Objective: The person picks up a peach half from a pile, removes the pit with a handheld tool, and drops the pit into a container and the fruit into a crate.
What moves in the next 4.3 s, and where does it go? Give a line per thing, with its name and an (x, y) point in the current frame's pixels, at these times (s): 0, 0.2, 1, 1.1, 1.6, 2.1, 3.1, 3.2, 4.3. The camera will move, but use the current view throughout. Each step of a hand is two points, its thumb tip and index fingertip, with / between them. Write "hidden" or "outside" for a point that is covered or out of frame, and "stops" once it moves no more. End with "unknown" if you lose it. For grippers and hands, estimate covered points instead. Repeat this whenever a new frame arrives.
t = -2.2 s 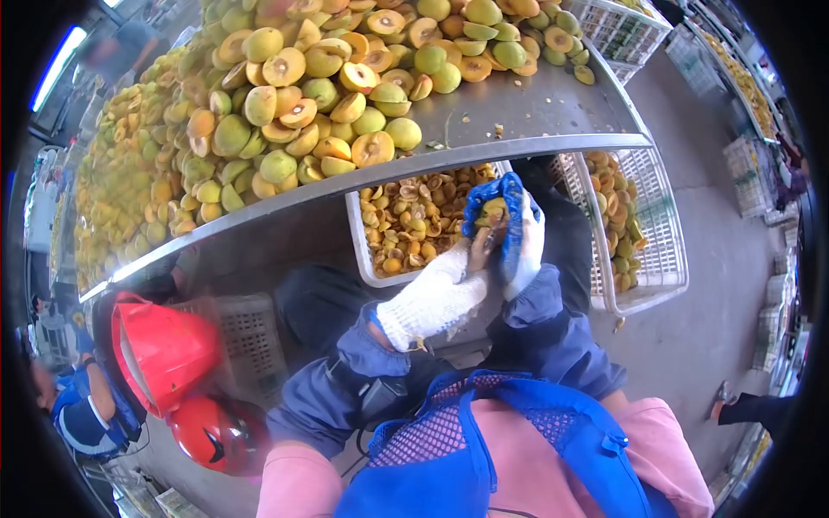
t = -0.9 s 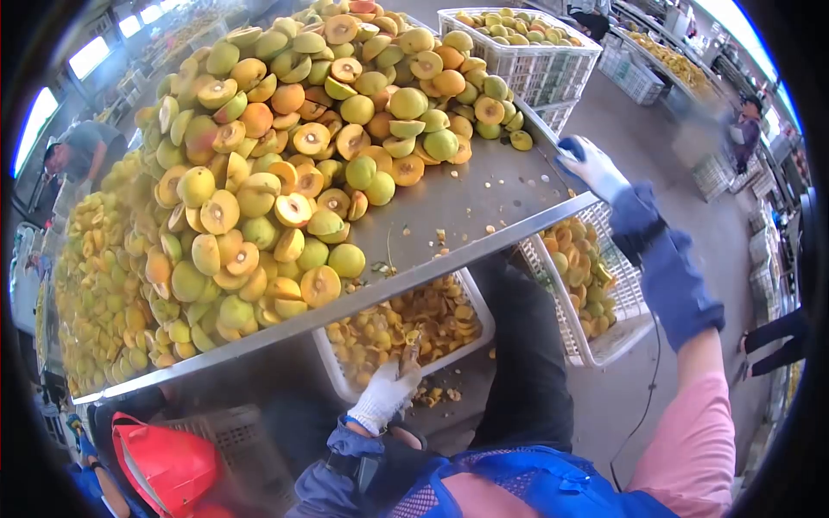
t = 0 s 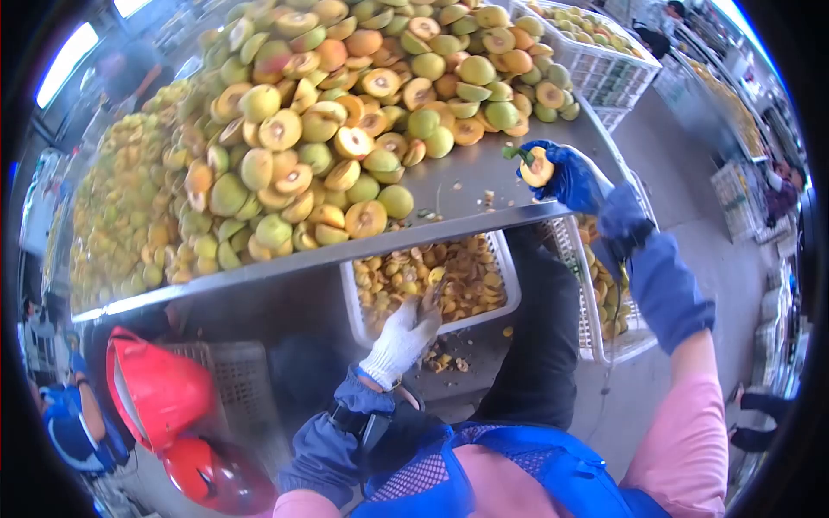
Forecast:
wooden-handled pitting tool: (430, 295) (440, 294) (443, 300) (445, 298) (451, 293) (448, 317) (445, 294) (445, 292) (481, 271)
peach half with leaf: (536, 167) (497, 226) (465, 270) (460, 274) (461, 265) (455, 275) hidden hidden hidden
peach half: (551, 95) (551, 95) (551, 95) (551, 95) (551, 95) (551, 95) (550, 93) (546, 91) (510, 248)
left hand: (436, 320)/(430, 310) (445, 329)/(438, 305) (443, 323)/(443, 290) (446, 323)/(446, 289) (451, 331)/(452, 292) (458, 344)/(463, 334) (450, 314)/(447, 319) (450, 313)/(447, 318) (476, 308)/(464, 290)
right hand: (550, 151)/(527, 150) (517, 218)/(485, 205) (461, 265)/(453, 249) (462, 266)/(449, 258) (476, 243)/(465, 234) (468, 231)/(451, 246) (553, 89)/(574, 89) (543, 88)/(571, 85) (508, 229)/(499, 215)

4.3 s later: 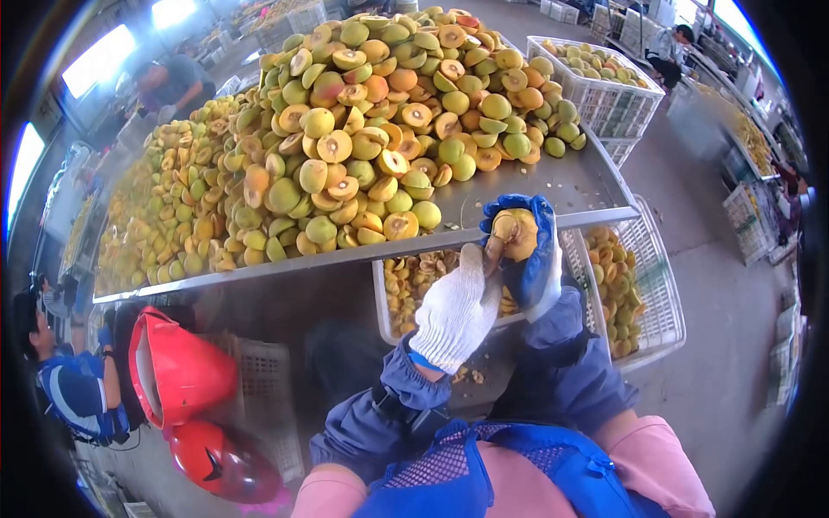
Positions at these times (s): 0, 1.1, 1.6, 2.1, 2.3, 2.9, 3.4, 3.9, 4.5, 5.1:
wooden-handled pitting tool: (492, 253) (477, 294) (468, 305) (435, 295) (438, 313) (449, 294) (447, 298) (443, 285) (449, 268) (459, 272)
peach half: (514, 233) (481, 262) (473, 277) hidden hidden hidden hidden hidden hidden hidden
peach half: hidden hidden hidden hidden hidden hidden (575, 147) (515, 240) (491, 261) (487, 265)
left hand: (489, 283)/(480, 267) (489, 315)/(486, 306) (472, 329)/(477, 313) (435, 313)/(428, 319) (448, 318)/(441, 326) (452, 306)/(455, 310) (450, 309)/(455, 311) (449, 299)/(450, 311) (469, 283)/(464, 280) (473, 291)/(472, 289)
right hand: (512, 218)/(506, 210) (494, 235)/(481, 237) (487, 242)/(465, 260) (469, 262)/(481, 259) (580, 238)/(577, 238) (563, 145)/(578, 122) (568, 157)/(577, 142) (508, 251)/(502, 235) (501, 276)/(487, 244) (500, 268)/(481, 245)

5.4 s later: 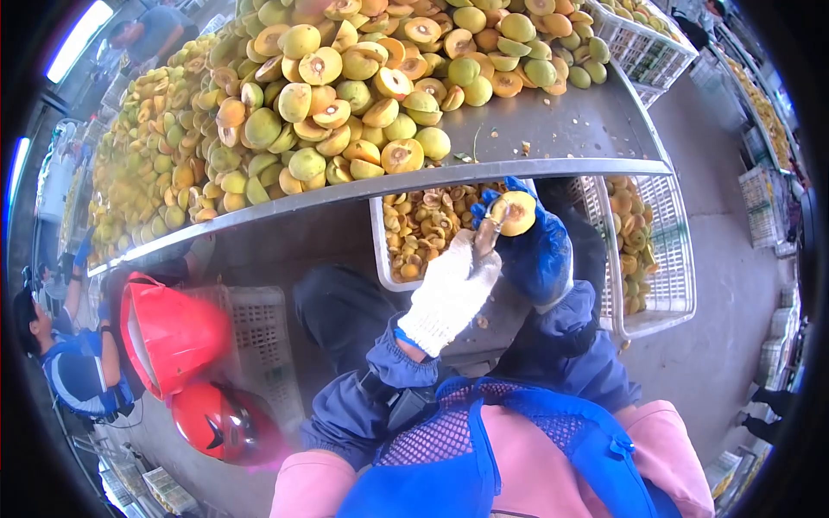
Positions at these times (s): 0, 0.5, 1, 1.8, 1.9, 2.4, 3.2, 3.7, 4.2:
wooden-handled pitting tool: (486, 237) (491, 249) (493, 257) (496, 266) (493, 265) (460, 243) (470, 233) (482, 212) (486, 234)
peach half: (513, 212) (513, 224) (504, 230) (505, 234) (502, 232) hidden hidden hidden hidden
peach half: (595, 71) (595, 71) (595, 71) (595, 71) (595, 71) (595, 71) (596, 68) (512, 186) (510, 211)
left hand: (492, 263)/(482, 256) (484, 285)/(483, 268) (496, 292)/(491, 260) (504, 291)/(509, 278) (496, 281)/(501, 268) (470, 263)/(462, 268) (475, 252)/(470, 253) (476, 244)/(472, 200) (469, 272)/(474, 227)
right hand: (502, 226)/(502, 196) (508, 212)/(504, 190) (533, 202)/(498, 207) (511, 190)/(495, 211) (509, 194)/(491, 211) (656, 187)/(654, 189) (613, 54)/(587, 54) (519, 168)/(491, 162) (536, 191)/(491, 187)

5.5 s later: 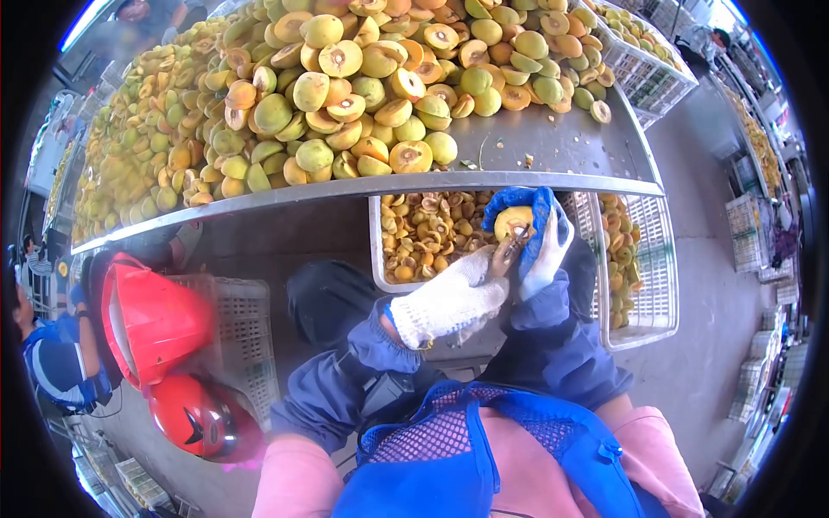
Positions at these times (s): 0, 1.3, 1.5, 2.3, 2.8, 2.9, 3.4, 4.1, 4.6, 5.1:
wooden-handled pitting tool: (504, 255) (490, 230) (472, 249) (470, 234) (504, 212) (501, 215) (505, 225) (506, 235) (505, 248) (507, 239)
peach half: (514, 225) (610, 222) (655, 229) hidden hidden hidden hidden hidden hidden hidden
peach half: (600, 111) (600, 111) (600, 111) (599, 141) (528, 186) (528, 193) (528, 204) (521, 206) (515, 217) (514, 210)
left hand: (511, 289)/(508, 272) (495, 250)/(494, 254) (481, 260)/(474, 265) (474, 245)/(458, 245) (494, 247)/(495, 208) (495, 252)/(490, 214) (498, 261)/(501, 234) (500, 271)/(502, 234) (506, 279)/(506, 276) (512, 274)/(507, 256)
right hand: (540, 197)/(514, 198) (611, 213)/(617, 197) (663, 191)/(666, 182) (604, 144)/(591, 120) (524, 185)/(527, 158) (518, 191)/(522, 160) (519, 196)/(515, 179) (527, 188)/(514, 180) (535, 177)/(502, 202) (525, 169)/(500, 191)

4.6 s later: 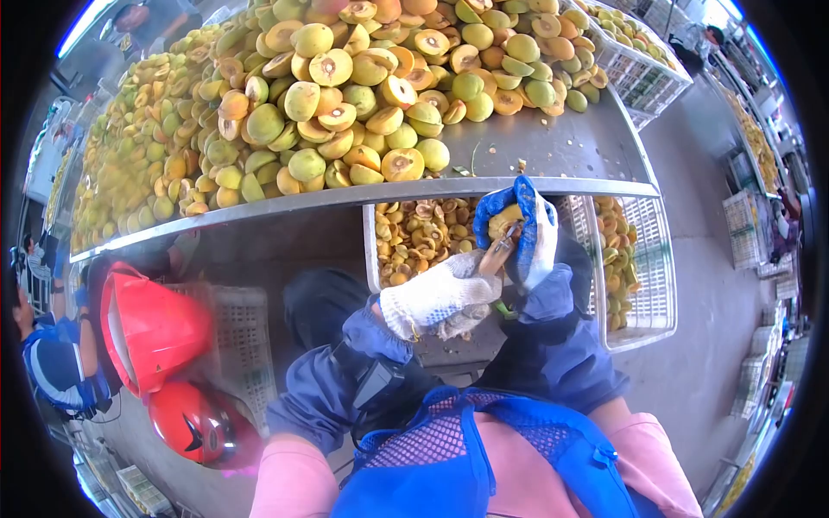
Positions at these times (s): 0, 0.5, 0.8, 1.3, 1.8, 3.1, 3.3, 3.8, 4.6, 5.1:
wooden-handled pitting tool: (496, 255) (499, 246) (503, 249) (484, 234) (468, 246) (485, 234) (485, 241) (472, 247) (482, 250) (487, 252)
peach half: (505, 224) (507, 216) (513, 218) (529, 206) hidden hidden hidden hidden hidden hidden
peach half: (576, 100) (576, 100) (576, 100) (576, 100) (576, 100) (505, 212) (502, 221) (490, 226) (491, 218) (494, 219)
left hand: (496, 286)/(498, 283) (504, 281)/(499, 263) (511, 275)/(513, 275) (493, 255)/(489, 256) (477, 264)/(463, 262) (481, 259)/(469, 231) (476, 274)/(477, 241) (476, 277)/(466, 259) (488, 279)/(490, 267) (487, 288)/(492, 267)
right hand: (525, 183)/(492, 209) (516, 175)/(490, 197) (526, 186)/(506, 195) (548, 185)/(525, 183) (645, 199)/(646, 189) (530, 188)/(491, 185) (527, 194)/(491, 195) (495, 201)/(476, 207) (506, 192)/(490, 189) (514, 178)/(486, 201)

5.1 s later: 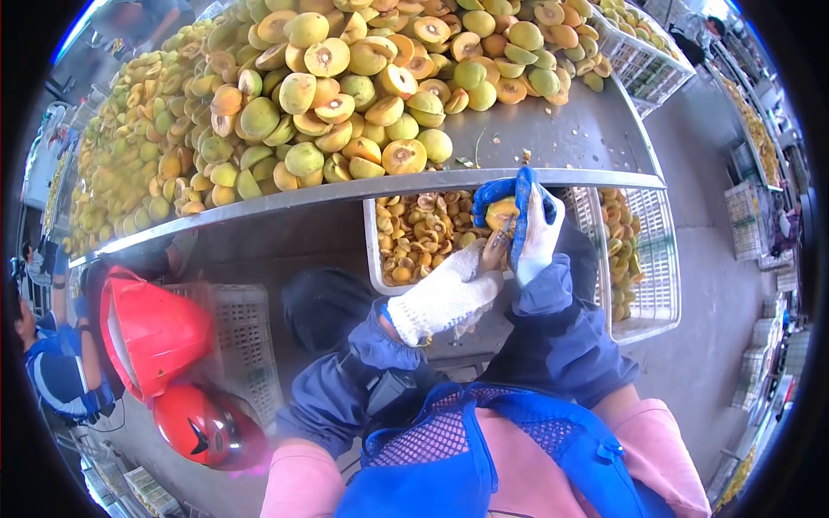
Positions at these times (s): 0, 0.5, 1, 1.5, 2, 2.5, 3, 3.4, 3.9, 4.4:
wooden-handled pitting tool: (495, 249) (493, 245) (476, 231) (466, 246) (476, 236) (479, 235) (471, 236) (500, 243) (489, 266) (490, 257)
peach half: (503, 215) (496, 214) (609, 212) hidden hidden hidden hidden hidden hidden hidden
peach half: (544, 82) (544, 82) (544, 82) (546, 81) (573, 123) (513, 215) (526, 215) (516, 227) (505, 253) (496, 230)
peach pit: hidden hidden (486, 206) (476, 226) (489, 215) (491, 211) hidden hidden hidden hidden
left hand: (496, 286)/(500, 264) (499, 278)/(499, 264) (479, 244)/(479, 253) (472, 254)/(467, 262) (479, 253)/(476, 255) (483, 259)/(470, 243) (482, 260)/(480, 259) (480, 268)/(488, 238) (465, 295)/(466, 275) (490, 285)/(485, 261)
right hand: (523, 172)/(494, 195) (502, 173)/(481, 193) (620, 196)/(615, 190) (550, 99)/(550, 64) (594, 100)/(557, 105) (506, 200)/(493, 200) (556, 184)/(517, 191) (537, 201)/(507, 199) (504, 234)/(494, 223) (496, 216)/(489, 207)

